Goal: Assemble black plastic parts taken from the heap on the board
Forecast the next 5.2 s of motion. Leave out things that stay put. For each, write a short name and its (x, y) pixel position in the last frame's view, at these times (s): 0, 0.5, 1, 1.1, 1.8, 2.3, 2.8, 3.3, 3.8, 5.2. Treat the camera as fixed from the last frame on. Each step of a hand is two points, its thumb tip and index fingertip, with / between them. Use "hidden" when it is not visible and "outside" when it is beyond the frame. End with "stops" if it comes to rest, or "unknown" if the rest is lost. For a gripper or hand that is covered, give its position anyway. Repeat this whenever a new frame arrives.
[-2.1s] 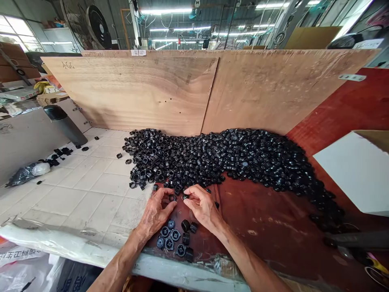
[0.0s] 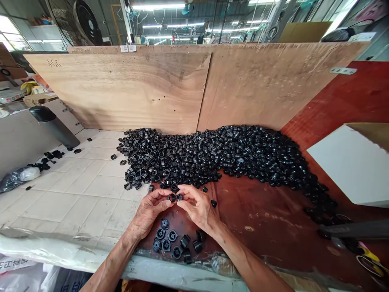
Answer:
black plastic ring shell: (172, 198) (172, 199) (174, 200) (174, 201) (174, 201) (174, 201) (175, 201) (173, 222) (173, 222) hidden
bunch of assembled black plastic wheels: (177, 242) (177, 242) (177, 242) (177, 242) (177, 242) (177, 242) (177, 242) (171, 248) (176, 248) hidden
orange woven sack: (152, 286) (152, 286) (152, 286) (152, 286) (152, 286) (152, 286) (152, 286) (152, 286) (152, 286) outside
left hand: (172, 202)/(171, 195) (173, 204)/(172, 195) (175, 205)/(175, 198) (174, 204)/(174, 199) (173, 204)/(173, 199) (174, 204)/(175, 201) (174, 205)/(176, 201) (168, 212)/(178, 212) (163, 230)/(175, 214) (141, 281)/(138, 280)
right hand: (179, 201)/(177, 193) (179, 202)/(175, 197) (178, 202)/(175, 200) (179, 203)/(175, 202) (178, 203)/(180, 210) (180, 203)/(177, 205) (177, 204)/(178, 204) (202, 246)/(200, 229) (211, 262)/(213, 229) outside

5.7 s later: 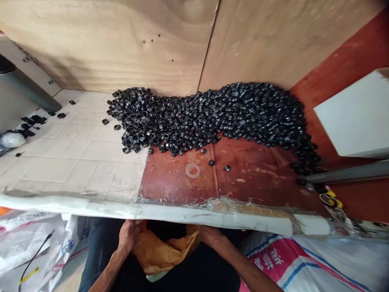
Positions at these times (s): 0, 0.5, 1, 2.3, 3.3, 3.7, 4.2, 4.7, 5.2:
orange woven sack: (157, 243) (160, 230) stops
black plastic cap: hidden hidden hidden (186, 159) (169, 166) stops

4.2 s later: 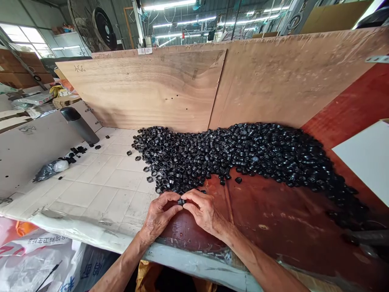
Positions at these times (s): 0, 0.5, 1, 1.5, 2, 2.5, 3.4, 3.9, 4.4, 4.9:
black plastic ring shell: (180, 202) (180, 203) (180, 202) (179, 201) (180, 205) (182, 210) (189, 232) stops
black plastic cap: hidden hidden hidden hidden hidden hidden (192, 197) (189, 197) (184, 201) (185, 197)
left hand: (180, 205)/(179, 200) (180, 207)/(180, 201) (180, 207)/(180, 201) (178, 206)/(178, 200) (180, 210)/(180, 203) (181, 215)/(181, 211) (181, 203)/(183, 198) (177, 206)/(179, 201) (178, 208)/(182, 200) (180, 206)/(179, 201)
right hand: (188, 202)/(182, 202) (187, 203)/(184, 203) (185, 203)/(182, 201) (183, 206)/(191, 213) (186, 206)/(185, 209) (187, 203)/(188, 212) (194, 200)/(190, 196) (189, 202)/(188, 198) (187, 205)/(181, 201) (187, 202)/(187, 196)

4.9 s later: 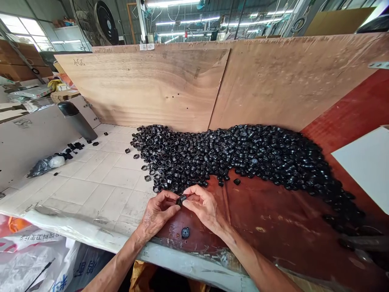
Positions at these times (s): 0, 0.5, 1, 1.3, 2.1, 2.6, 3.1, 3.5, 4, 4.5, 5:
black plastic ring shell: (179, 202) (178, 201) (177, 201) (178, 201) (177, 202) (177, 201) (178, 201) (178, 202) (178, 203) (176, 228) (169, 233)
left hand: (178, 206)/(177, 201) (178, 206)/(177, 200) (178, 207)/(177, 200) (178, 206)/(178, 201) (177, 207)/(178, 201) (177, 205)/(178, 200) (177, 206)/(178, 201) (178, 206)/(178, 200) (178, 207)/(179, 201) (181, 217)/(178, 218) (179, 205)/(181, 201)
right hand: (185, 202)/(184, 197) (183, 203)/(179, 201) (183, 203)/(178, 201) (184, 203)/(182, 196) (184, 199)/(181, 203) (182, 201)/(186, 211) (182, 204)/(185, 209) (182, 205)/(183, 208) (182, 206)/(182, 206) (188, 207)/(194, 211) (189, 200)/(188, 202)

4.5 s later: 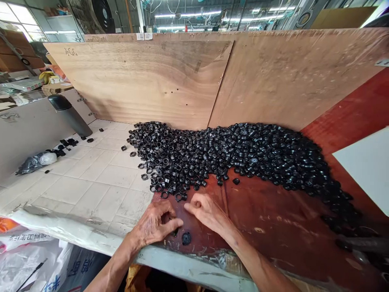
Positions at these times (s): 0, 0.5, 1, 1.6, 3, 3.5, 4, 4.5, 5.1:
black plastic ring shell: (173, 230) (167, 235) stops
black plastic cap: hidden (186, 198) (181, 199) stops
left hand: (179, 218)/(175, 219) (177, 205)/(179, 201) stops
right hand: (187, 207)/(192, 211) (187, 200)/(186, 202) (183, 202)/(180, 200) (182, 202)/(180, 200) (180, 205)/(182, 206) (180, 202)/(182, 204) (182, 199)/(182, 205) (181, 204)/(178, 205) (180, 204)/(178, 203)

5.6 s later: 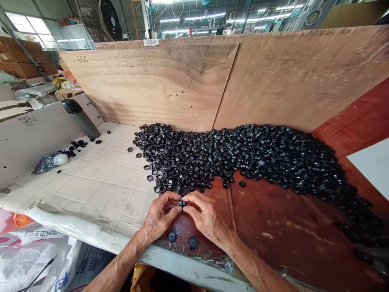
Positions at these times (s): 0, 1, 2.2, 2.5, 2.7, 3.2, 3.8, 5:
black plastic ring shell: (181, 203) (180, 203) (181, 204) (180, 204) (181, 205) (183, 209) (183, 222) (183, 222)
black plastic cap: hidden hidden hidden hidden hidden hidden (197, 197) (186, 198)
left hand: (181, 207)/(181, 201) (181, 207)/(181, 200) (181, 208)/(182, 203) (182, 209)/(182, 204) (182, 209)/(183, 205) (183, 215)/(185, 210) (181, 206)/(184, 207) (181, 208)/(182, 200)
right hand: (187, 205)/(183, 204) (188, 205)/(184, 205) (186, 204)/(188, 212) (186, 205)/(191, 212) (186, 205)/(187, 210) (186, 209)/(189, 214) (200, 199)/(196, 197) (187, 204)/(186, 200)

